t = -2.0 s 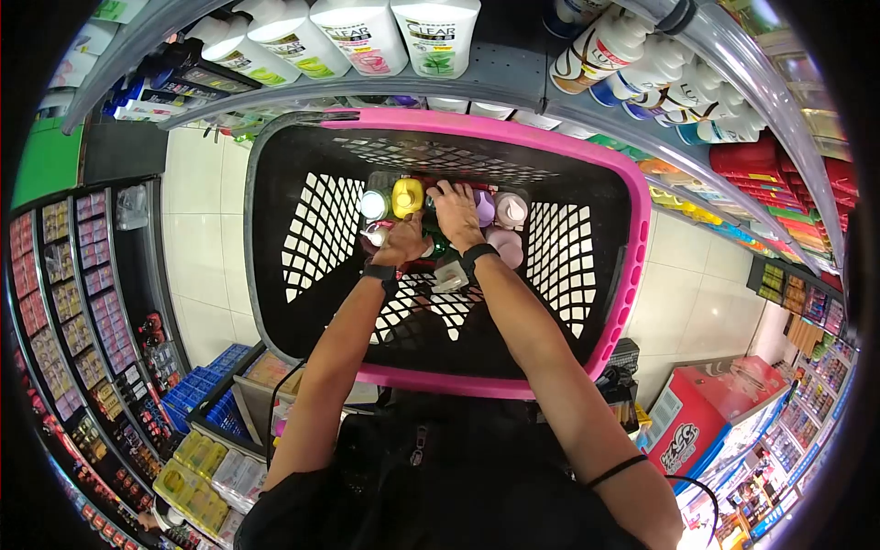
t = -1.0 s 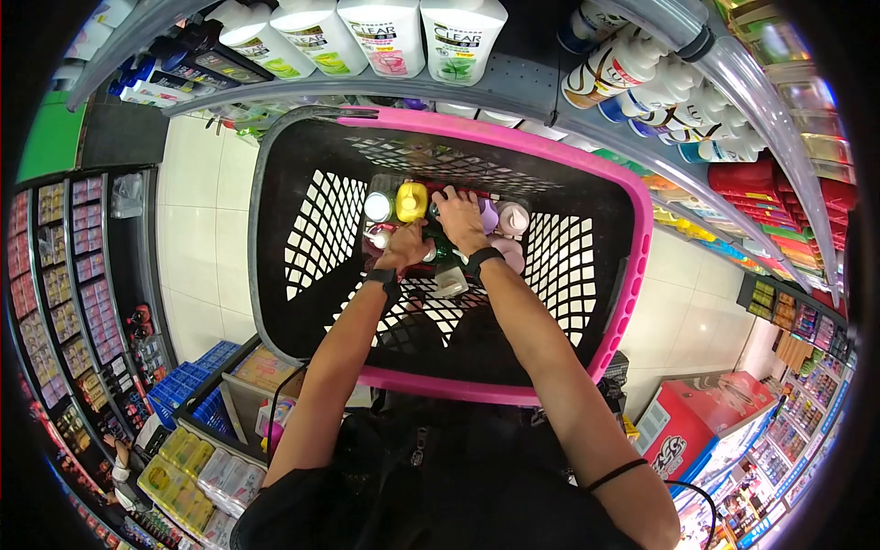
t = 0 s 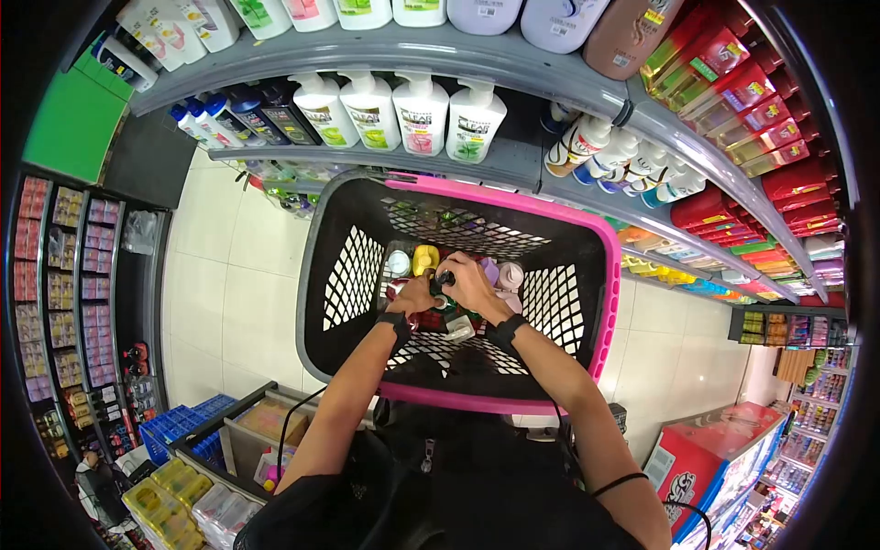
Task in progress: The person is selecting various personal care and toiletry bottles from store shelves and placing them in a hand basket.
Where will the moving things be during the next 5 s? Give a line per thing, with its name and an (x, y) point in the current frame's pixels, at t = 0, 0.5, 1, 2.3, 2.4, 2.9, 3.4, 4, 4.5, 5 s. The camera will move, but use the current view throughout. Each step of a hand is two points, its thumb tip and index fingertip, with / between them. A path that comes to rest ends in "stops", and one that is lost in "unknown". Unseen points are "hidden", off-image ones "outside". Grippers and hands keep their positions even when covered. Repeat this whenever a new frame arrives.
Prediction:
black pump bottle with green label: (439, 285) (415, 297) (407, 342) (643, 543) (647, 546) (687, 508) (752, 443) (778, 395) (791, 390) (803, 371)
left hand: (441, 309)/(426, 274) (430, 322)/(429, 277) (406, 384)/(413, 345) outside/(633, 536) outside/(636, 540) (677, 520)/(679, 507) (747, 450)/(744, 445) (778, 402)/(775, 398) (790, 395)/(787, 391) (806, 371)/(801, 372)
right hand: (446, 288)/(440, 274) (414, 308)/(425, 287) (456, 321)/(481, 253) (666, 547)/(676, 530) outside/(678, 534) (704, 510)/(707, 499) (763, 448)/(764, 441) (780, 404)/(780, 396) (792, 398)/(792, 392) (806, 377)/(805, 376)

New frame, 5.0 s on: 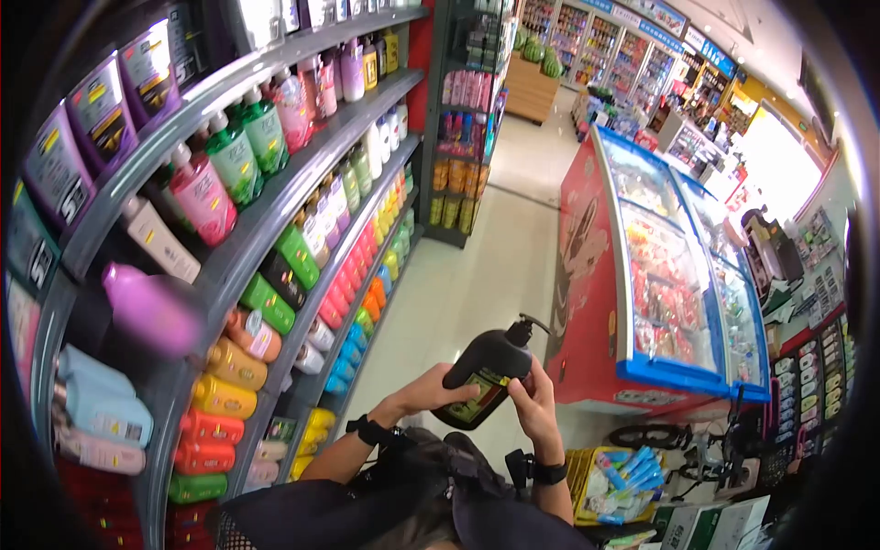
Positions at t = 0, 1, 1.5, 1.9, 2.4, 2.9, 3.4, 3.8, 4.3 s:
black pump bottle with green label: (484, 377) (506, 170) (492, 128) (465, 94) (442, 85) (443, 74) (435, 58) (417, 53) (419, 47)
left hand: (480, 388)/(485, 383) (503, 156)/(506, 174) (488, 114)/(491, 128) (461, 85)/(464, 98) (447, 75)/(443, 84) (461, 72)/(447, 74) (453, 57)/(439, 56) (436, 52)/(421, 48) (427, 46)/(419, 38)
right hand: (508, 380)/(511, 349) (525, 151)/(517, 149) (505, 107)/(498, 108) (474, 75)/(470, 77) (440, 67)/(437, 69) (445, 51)/(436, 57) (440, 35)/(430, 37) (431, 45)/(422, 39) (431, 45)/(425, 34)

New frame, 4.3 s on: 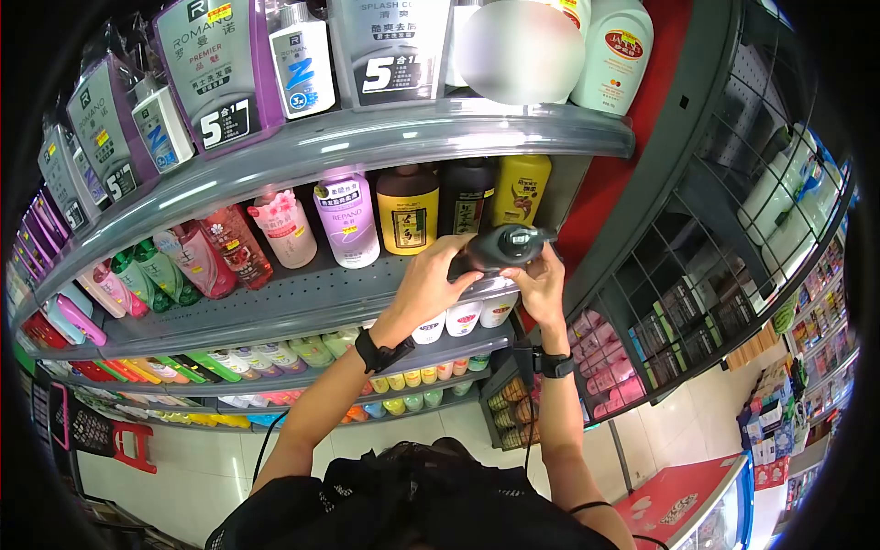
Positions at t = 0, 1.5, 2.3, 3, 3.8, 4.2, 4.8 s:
black pump bottle with green label: (492, 252) (474, 215) stops
left hand: (481, 273)/(476, 237) (462, 255)/(441, 222) (456, 275)/(440, 236) (411, 357)/(417, 339) (411, 423)/(407, 409) (376, 455)/(369, 440) (269, 522)/(264, 507)
right hand: (501, 273)/(515, 232) (480, 227)/(498, 201) (479, 229)/(502, 209) (499, 325)/(495, 325) (473, 409)/(470, 405) (446, 415)/(443, 411) (337, 480)/(337, 475)

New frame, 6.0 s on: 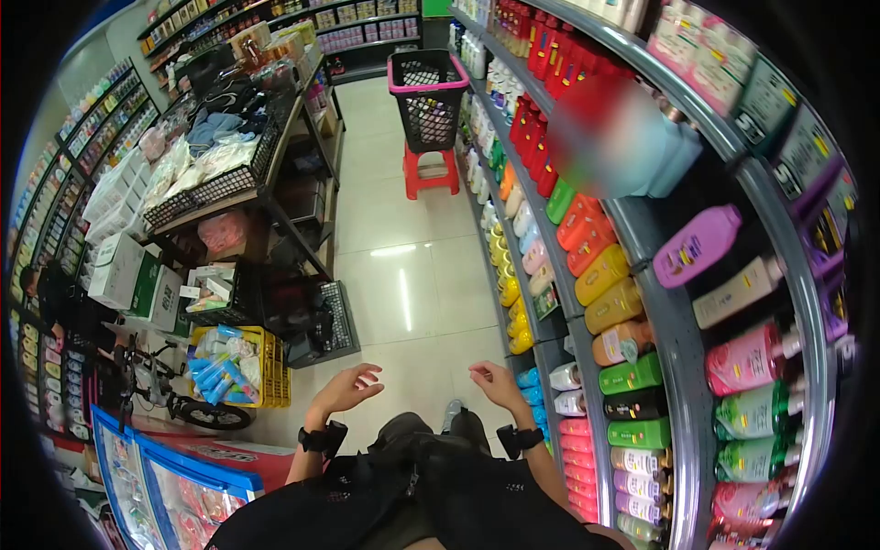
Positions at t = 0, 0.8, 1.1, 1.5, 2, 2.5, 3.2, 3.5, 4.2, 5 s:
left hand: (382, 388)/(380, 373) (311, 229)/(316, 227) (317, 195)/(322, 195) (325, 142)/(326, 144) (341, 107)/(343, 110) (344, 71)/(347, 74) (363, 45)/(364, 48) (376, 41)/(378, 44) (397, 33)/(401, 35) (420, 64)/(423, 67)
right hand: (473, 373)/(471, 367) (395, 234)/(398, 235) (391, 208)/(392, 210) (393, 140)/(393, 143) (398, 106)/(399, 109) (382, 77)/(383, 80) (403, 43)/(403, 44) (410, 45)/(411, 45) (408, 51)/(411, 53) (427, 72)/(429, 75)

